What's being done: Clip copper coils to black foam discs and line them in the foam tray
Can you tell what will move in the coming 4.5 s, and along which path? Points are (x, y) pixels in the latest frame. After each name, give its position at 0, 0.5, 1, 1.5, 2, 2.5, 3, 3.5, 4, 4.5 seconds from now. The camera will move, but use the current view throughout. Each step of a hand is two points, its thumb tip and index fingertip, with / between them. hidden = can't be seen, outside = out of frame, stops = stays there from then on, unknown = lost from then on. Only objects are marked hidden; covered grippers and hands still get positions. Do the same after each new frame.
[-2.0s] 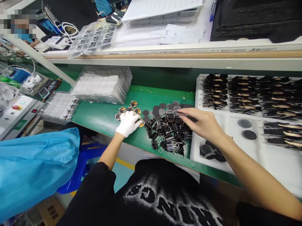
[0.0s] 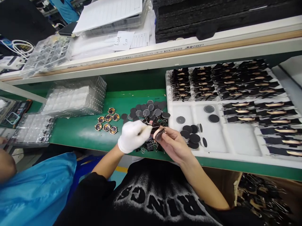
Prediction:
copper coil ring: (158, 133) (163, 144) (171, 131) (179, 131) (169, 141) (169, 151) (179, 149) (182, 148) (192, 149) (250, 130)
black foam disc: (159, 135) (164, 146) (172, 131) (180, 132) (170, 141) (169, 153) (179, 151) (180, 149) (192, 151) (249, 132)
black binder clip: (153, 130) (158, 138) (162, 135) (175, 139) (171, 151) (173, 159) (188, 151) (190, 148) (201, 150) (264, 132)
black binder clip: hidden hidden hidden (145, 121) (157, 130) (161, 142) (164, 145) (169, 151) (181, 148) (239, 127)
left hand: (148, 125)/(142, 133) (159, 146)/(142, 144) (156, 141)/(144, 147) (149, 117)/(141, 125) (148, 122)/(144, 131) (159, 150)/(144, 147) (158, 151)/(141, 147) (161, 155)/(143, 151) (172, 153)/(157, 149) (242, 131)/(230, 127)
right hand: (162, 134)/(157, 131) (162, 147)/(160, 143) (173, 129)/(172, 126) (179, 128)/(175, 130) (170, 138)/(163, 135) (167, 153)/(161, 152) (175, 151)/(170, 150) (177, 152)/(173, 151) (188, 154)/(182, 150) (266, 156)/outside

